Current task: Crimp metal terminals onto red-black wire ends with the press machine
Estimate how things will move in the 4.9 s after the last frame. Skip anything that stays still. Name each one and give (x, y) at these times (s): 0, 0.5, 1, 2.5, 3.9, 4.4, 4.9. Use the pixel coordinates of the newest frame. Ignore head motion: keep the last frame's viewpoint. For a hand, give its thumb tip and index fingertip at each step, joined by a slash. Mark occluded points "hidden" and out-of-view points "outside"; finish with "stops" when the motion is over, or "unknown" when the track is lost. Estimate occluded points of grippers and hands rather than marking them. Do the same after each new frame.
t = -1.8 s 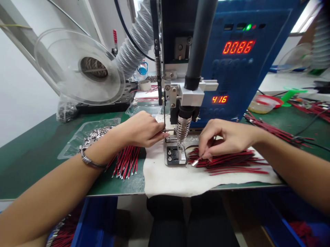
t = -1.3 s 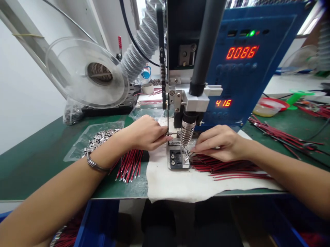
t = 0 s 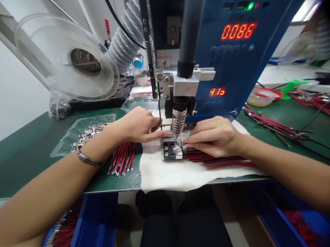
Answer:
red-black wire with metal terminal: (183, 145) (181, 141) (181, 143) (181, 146) (182, 152) (181, 153) (183, 148)
right hand: (191, 144)/(186, 147) (189, 141)/(184, 143) (189, 142)/(185, 145) (190, 146)/(185, 149) (191, 151)/(186, 156) (191, 154)/(187, 156) (191, 147)/(189, 149)

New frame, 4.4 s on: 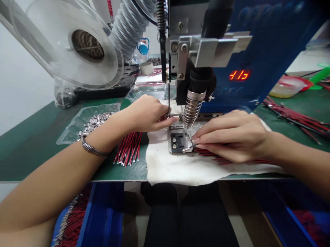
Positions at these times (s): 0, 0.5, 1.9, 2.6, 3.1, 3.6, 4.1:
red-black wire with metal terminal: (192, 145) (194, 140) (198, 133) (193, 141) (194, 143) (192, 141) (193, 145)
right hand: (203, 147)/(199, 149) (204, 139)/(201, 141) (204, 136)/(201, 137) (203, 141)/(200, 144) (203, 141)/(199, 145) (202, 139)/(198, 141) (202, 143)/(199, 146)

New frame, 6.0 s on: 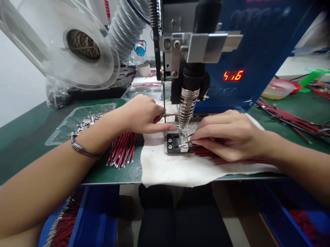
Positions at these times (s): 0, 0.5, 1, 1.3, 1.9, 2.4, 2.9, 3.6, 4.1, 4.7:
red-black wire with metal terminal: (189, 142) (188, 140) (188, 128) (189, 131) (187, 134) stops
left hand: (177, 130)/(150, 123) (176, 130)/(151, 124) (176, 130)/(151, 123) (177, 130)/(150, 123) (174, 140)/(151, 124) (175, 140)/(152, 124) (175, 132)/(154, 123) (176, 128)/(156, 123) stops
right hand: (199, 140)/(195, 145) (197, 140)/(192, 142) (197, 129)/(191, 132) (197, 132)/(192, 135) (194, 134)/(189, 136) (194, 135)/(188, 136) (194, 136)/(189, 138) (193, 139)/(192, 137) (194, 138)/(191, 140) (194, 139)/(191, 140)

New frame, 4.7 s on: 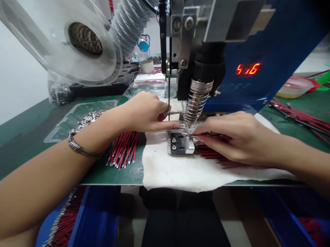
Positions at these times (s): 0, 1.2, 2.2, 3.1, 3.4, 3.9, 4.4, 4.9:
red-black wire with metal terminal: (193, 135) (195, 136) (192, 134) (194, 133) (193, 133) (195, 142) (224, 196) (230, 172)
right hand: (201, 139)/(198, 140) (202, 150)/(193, 138) (206, 135)/(194, 135) (204, 133)/(194, 133) (202, 136)/(197, 136) (208, 147)/(201, 148) (226, 193)/(218, 195) (238, 176)/(228, 176)

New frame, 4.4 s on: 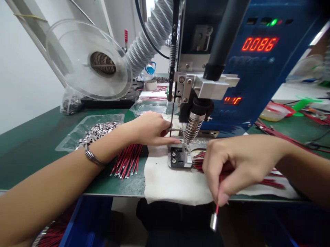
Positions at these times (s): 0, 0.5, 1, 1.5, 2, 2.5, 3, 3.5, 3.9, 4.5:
red-black wire with metal terminal: (217, 206) (222, 184) (223, 193) (232, 203) (231, 207) (229, 206) (203, 161) (194, 153) (192, 155) (192, 158)
right hand: (218, 202)/(213, 206) (228, 188)/(221, 189) (232, 197)/(219, 193) (248, 212)/(231, 203) (260, 219)/(227, 207) (240, 211)/(226, 206) (208, 164)/(207, 166) (201, 157)/(195, 156) (200, 158)/(196, 157) (199, 161)/(196, 158)

